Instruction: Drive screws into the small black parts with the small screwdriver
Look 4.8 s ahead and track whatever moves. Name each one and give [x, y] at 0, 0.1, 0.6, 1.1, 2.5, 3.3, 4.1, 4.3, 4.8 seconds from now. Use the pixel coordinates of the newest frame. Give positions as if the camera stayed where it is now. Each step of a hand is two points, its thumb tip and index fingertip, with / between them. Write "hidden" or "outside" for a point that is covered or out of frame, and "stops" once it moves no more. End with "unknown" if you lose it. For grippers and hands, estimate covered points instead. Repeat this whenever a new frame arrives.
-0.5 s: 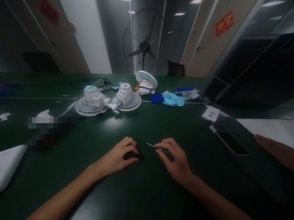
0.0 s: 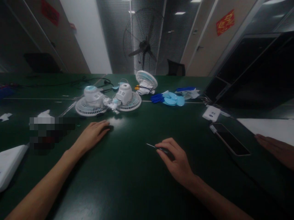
small screwdriver with dark handle: [159, 149] [159, 148] [159, 148] [159, 149] [151, 157] [151, 157] [153, 155] stops
small black plastic housing: [109, 127] [104, 126] [103, 126] [103, 126] [134, 155] [137, 157] [138, 157] [128, 142] [107, 124]
left hand: [109, 131]/[111, 126] [103, 130]/[105, 123] [98, 126]/[100, 124] [99, 125]/[99, 123] [135, 158]/[138, 156] [138, 163]/[142, 155] [137, 162]/[140, 158] [126, 144]/[130, 142] [106, 127]/[106, 121]
right hand: [161, 151]/[157, 147] [161, 151]/[156, 147] [161, 151]/[156, 147] [161, 151]/[156, 148] [154, 161]/[147, 157] [155, 161]/[148, 158] [156, 158]/[150, 155] stops

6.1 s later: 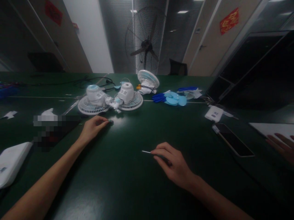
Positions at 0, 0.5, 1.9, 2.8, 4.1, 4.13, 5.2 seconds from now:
small black plastic housing: [110, 123] [112, 124] [137, 157] [141, 157] [104, 124] stops
left hand: [108, 123]/[107, 121] [112, 125]/[112, 124] [138, 161]/[140, 158] [137, 161]/[144, 147] [99, 123]/[101, 121] [99, 123]/[100, 120] [103, 127]/[107, 121]

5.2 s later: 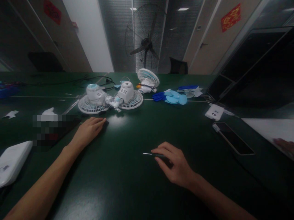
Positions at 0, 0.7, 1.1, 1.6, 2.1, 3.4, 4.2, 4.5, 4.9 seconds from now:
small screwdriver with dark handle: [156, 155] [155, 155] [156, 155] [155, 154] [156, 154] [159, 145] stops
small black plastic housing: [105, 123] [124, 138] [138, 149] [140, 152] [140, 153] [143, 152] [104, 124] stops
left hand: [104, 126]/[107, 120] [116, 132]/[120, 128] [138, 152]/[143, 147] [139, 155]/[145, 149] [139, 156]/[146, 150] [140, 156]/[149, 148] [100, 126]/[104, 122] [99, 124]/[100, 122] [102, 123]/[102, 121]
right hand: [159, 158]/[152, 153] [158, 159]/[151, 153] [159, 158]/[152, 153] [159, 158]/[151, 153] [160, 156]/[153, 153] [162, 148]/[157, 143] stops

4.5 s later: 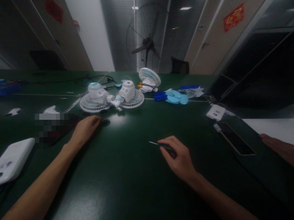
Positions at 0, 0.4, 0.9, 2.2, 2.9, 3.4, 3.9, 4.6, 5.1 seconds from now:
small screwdriver with dark handle: [161, 145] [161, 145] [160, 145] [153, 153] [157, 151] stops
small black plastic housing: [106, 122] [106, 122] [106, 122] [141, 154] [123, 130] [109, 122] stops
tiny green circuit board: hidden hidden hidden [137, 153] [128, 153] [128, 153] [125, 141] hidden hidden
left hand: [100, 122]/[102, 120] [103, 121]/[103, 120] [106, 120]/[104, 118] [140, 158]/[148, 147] [120, 134]/[125, 131] [122, 143]/[121, 138] [122, 142]/[122, 139] [111, 126]/[113, 125] [107, 121]/[104, 121]
right hand: [163, 148]/[158, 143] [163, 148]/[158, 143] [162, 148]/[158, 143] [157, 157]/[150, 152] [160, 155]/[154, 149] stops

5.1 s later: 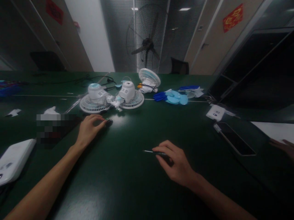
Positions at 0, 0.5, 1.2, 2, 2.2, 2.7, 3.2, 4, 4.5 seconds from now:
small screwdriver with dark handle: [157, 153] [157, 153] [156, 154] [154, 153] [155, 155] [155, 157] [151, 157] [157, 151] [157, 151]
small black plastic housing: [109, 123] [109, 123] [138, 151] [139, 153] [139, 153] [139, 154] [137, 154] [109, 125] [110, 125]
left hand: [107, 122]/[104, 121] [109, 123]/[106, 122] [139, 154]/[142, 152] [139, 157]/[141, 155] [138, 158]/[142, 153] [138, 158]/[141, 155] [138, 158]/[141, 156] [105, 127]/[104, 121] [111, 124]/[109, 120]
right hand: [160, 156]/[153, 151] [160, 156]/[153, 151] [160, 157]/[153, 153] [157, 156]/[151, 153] [159, 158]/[153, 155] [159, 158]/[152, 157] [156, 160]/[149, 156] [160, 155]/[155, 151] [160, 155]/[154, 151]

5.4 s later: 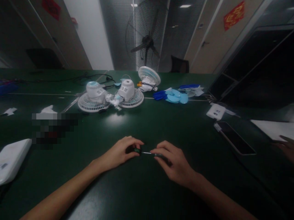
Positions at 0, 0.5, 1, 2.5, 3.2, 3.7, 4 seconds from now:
small black plastic housing: [137, 151] [138, 153] [136, 153] [137, 148] [106, 123] stops
left hand: [137, 154]/[143, 144] [140, 158]/[145, 148] [140, 158]/[144, 146] [137, 151]/[143, 144] [104, 122]/[106, 120] [104, 131]/[103, 127] [105, 131]/[105, 129]

